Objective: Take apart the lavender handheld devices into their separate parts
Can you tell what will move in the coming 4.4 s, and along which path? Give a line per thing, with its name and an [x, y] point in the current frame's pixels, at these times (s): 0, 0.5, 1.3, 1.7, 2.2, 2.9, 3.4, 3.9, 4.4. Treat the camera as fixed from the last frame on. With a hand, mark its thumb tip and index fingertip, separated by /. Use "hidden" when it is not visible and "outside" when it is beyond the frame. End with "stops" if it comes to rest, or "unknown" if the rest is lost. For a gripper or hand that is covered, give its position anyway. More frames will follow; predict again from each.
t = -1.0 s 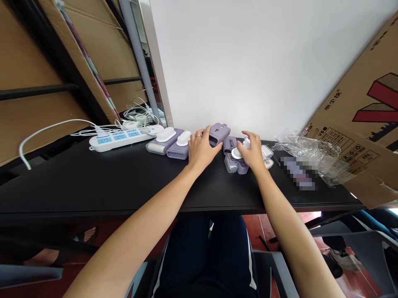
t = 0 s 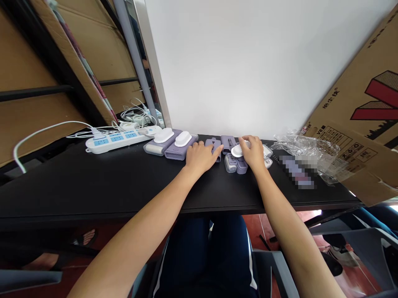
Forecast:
white oval brush: [239, 150] [234, 152] [211, 138] [224, 147] stops
lavender device housing: [178, 148] [178, 148] [178, 148] [178, 148] [185, 142] [229, 138] [228, 138] [215, 131] [213, 127]
white oval brush: [183, 138] [183, 138] [183, 138] [183, 138] [186, 137] [227, 139] [226, 139] [214, 130] [211, 128]
clear plastic cap: hidden hidden hidden hidden hidden [245, 132] [244, 131] [264, 131] hidden
white lint roller: hidden hidden hidden hidden hidden [245, 132] [244, 131] [229, 121] [225, 116]
left hand: [222, 147]/[211, 149] [235, 158]/[234, 141] [217, 143]/[211, 140] [207, 138]/[204, 134] [193, 147]/[184, 132] [224, 150]/[233, 136] [223, 148]/[232, 134] [214, 142]/[216, 121] [214, 141]/[210, 115]
right hand: [240, 138]/[240, 140] [237, 140]/[236, 143] [246, 135]/[242, 138] [247, 135]/[243, 138] [245, 136]/[242, 139] [244, 135]/[244, 126] [242, 134]/[243, 126] [266, 129]/[264, 128] [239, 145]/[242, 136]

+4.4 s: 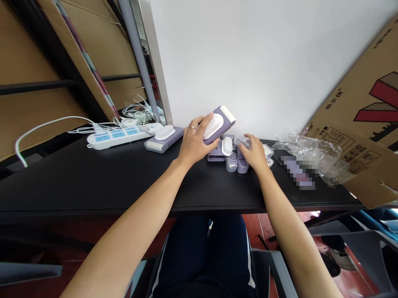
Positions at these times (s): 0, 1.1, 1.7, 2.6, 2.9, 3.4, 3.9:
lavender device housing: [216, 125] [228, 135] [227, 135] [223, 133] [220, 134] [216, 129] [194, 117]
white oval brush: [213, 127] [227, 146] [228, 146] [225, 146] [224, 147] [221, 139] [194, 118]
white lint roller: [228, 114] [250, 136] [249, 136] [250, 137] [250, 136] [249, 132] [221, 152]
left hand: [215, 140]/[212, 114] [222, 147]/[237, 140] [220, 145]/[237, 140] [219, 144]/[239, 140] [219, 144]/[239, 142] [216, 140]/[233, 133] [201, 131]/[190, 107]
right hand: [240, 144]/[243, 135] [254, 133]/[238, 139] [250, 128]/[240, 141] [248, 132]/[239, 139] [247, 133]/[240, 137] [250, 131]/[239, 133] [218, 160]/[218, 145]

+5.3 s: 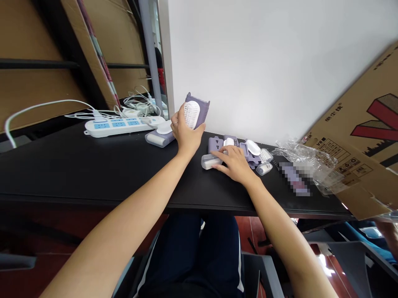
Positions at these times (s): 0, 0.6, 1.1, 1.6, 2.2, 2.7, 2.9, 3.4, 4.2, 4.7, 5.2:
lavender device housing: [195, 113] [201, 113] [213, 125] [226, 132] [227, 138] [225, 139] [224, 139] [221, 138] [218, 137] stops
white oval brush: [191, 114] [196, 114] [207, 123] [219, 133] [221, 137] [220, 138] [219, 137] [217, 136] [215, 135] stops
lavender insert with spring: hidden hidden hidden [244, 142] [244, 143] [241, 145] [240, 144] [237, 144] [233, 142] stops
left hand: [200, 127]/[185, 105] [207, 127]/[190, 103] [212, 117]/[199, 111] [213, 116]/[211, 117] [212, 121]/[212, 128] [210, 123]/[209, 131] [209, 122]/[207, 131] [208, 121]/[205, 131] [204, 121]/[202, 129] stops
right hand: [213, 165]/[210, 153] [228, 149]/[225, 146] [220, 153]/[225, 137] [234, 145]/[237, 142] [240, 142]/[240, 145] [237, 143]/[239, 149] [236, 142]/[238, 147] [236, 141]/[238, 148] [232, 141]/[234, 148] stops

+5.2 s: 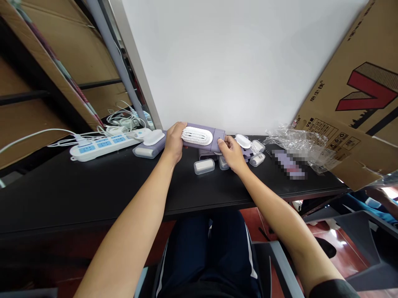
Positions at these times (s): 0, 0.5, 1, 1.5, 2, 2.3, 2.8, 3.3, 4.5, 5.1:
lavender device housing: [199, 137] [193, 133] [187, 131] [188, 133] [189, 145] [189, 149] [191, 151] [192, 154] stops
white oval brush: [197, 136] [191, 133] [184, 130] [186, 129] [190, 136] [190, 141] [188, 139] [185, 138] hidden hidden
lavender insert with spring: [219, 140] [223, 138] [233, 134] [250, 131] [248, 131] [248, 132] [244, 133] [242, 133] [236, 132] [239, 131]
small lavender plate: hidden hidden [207, 132] [219, 124] [217, 131] [215, 130] [212, 135] [208, 137] [196, 139] [202, 141]
left hand: [186, 123]/[185, 133] [178, 121]/[179, 130] [169, 120]/[174, 128] [176, 127]/[177, 131] [183, 136]/[181, 139] [187, 146]/[182, 149] [212, 149]/[204, 122] [214, 150]/[210, 132] [196, 127]/[197, 129] [207, 144]/[204, 128]
right hand: [217, 139]/[223, 146] [221, 138]/[226, 144] [233, 131]/[234, 138] [251, 126]/[249, 134] [251, 126]/[248, 134] [250, 126]/[246, 134] [248, 126]/[243, 136] [245, 127]/[241, 137] [233, 140]/[237, 127] [235, 136]/[242, 126]

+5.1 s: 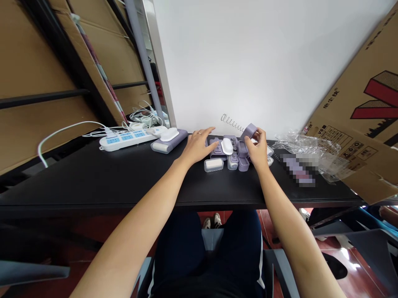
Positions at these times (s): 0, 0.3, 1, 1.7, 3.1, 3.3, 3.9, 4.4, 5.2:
lavender device housing: [204, 151] [204, 151] [204, 151] hidden [202, 147] [201, 144] [197, 131] [229, 126] [238, 140]
white oval brush: hidden hidden hidden hidden [201, 139] [200, 139] [196, 126] [227, 134] [251, 136]
lavender insert with spring: [249, 133] [240, 136] [252, 132] [247, 135] [235, 145] stops
left hand: [217, 143]/[215, 129] [219, 142]/[217, 126] [216, 137]/[218, 137] [216, 139]/[216, 136] [209, 146]/[198, 132] [207, 148]/[194, 130] [203, 139]/[189, 118] [228, 150]/[217, 118] [236, 155]/[229, 129]
right hand: [245, 137]/[252, 129] [239, 139]/[242, 129] [253, 133]/[250, 130] [246, 135]/[251, 129] [243, 138]/[244, 133] [245, 137]/[246, 133] [247, 137]/[248, 132] [223, 149]/[246, 120] [251, 140]/[244, 122]

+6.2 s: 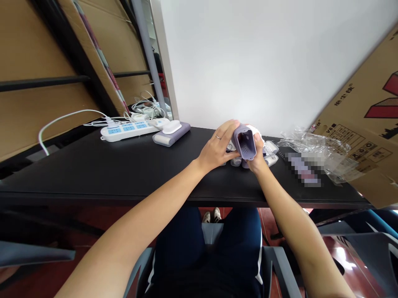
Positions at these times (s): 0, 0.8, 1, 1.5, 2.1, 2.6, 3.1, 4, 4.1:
lavender device housing: [245, 142] [221, 130] [225, 132] [205, 117] [203, 142] [202, 147] stops
white oval brush: [256, 134] [234, 135] [236, 137] [248, 136] [251, 130] [237, 134] [209, 128] [206, 139] [206, 139]
left hand: [243, 155]/[239, 123] [224, 130]/[224, 118] [229, 133]/[228, 118] [199, 110]/[208, 111] [204, 131]/[202, 132] [219, 123]/[222, 123] [214, 130]/[209, 126] [183, 138]/[169, 122] [184, 137]/[171, 122]
right hand: [256, 132]/[240, 127] [232, 141]/[233, 132] [229, 144]/[231, 136] [240, 138]/[243, 135] [244, 135]/[252, 126] [233, 142]/[237, 131] [244, 137]/[243, 131] [248, 137]/[246, 131] [247, 137]/[246, 132]

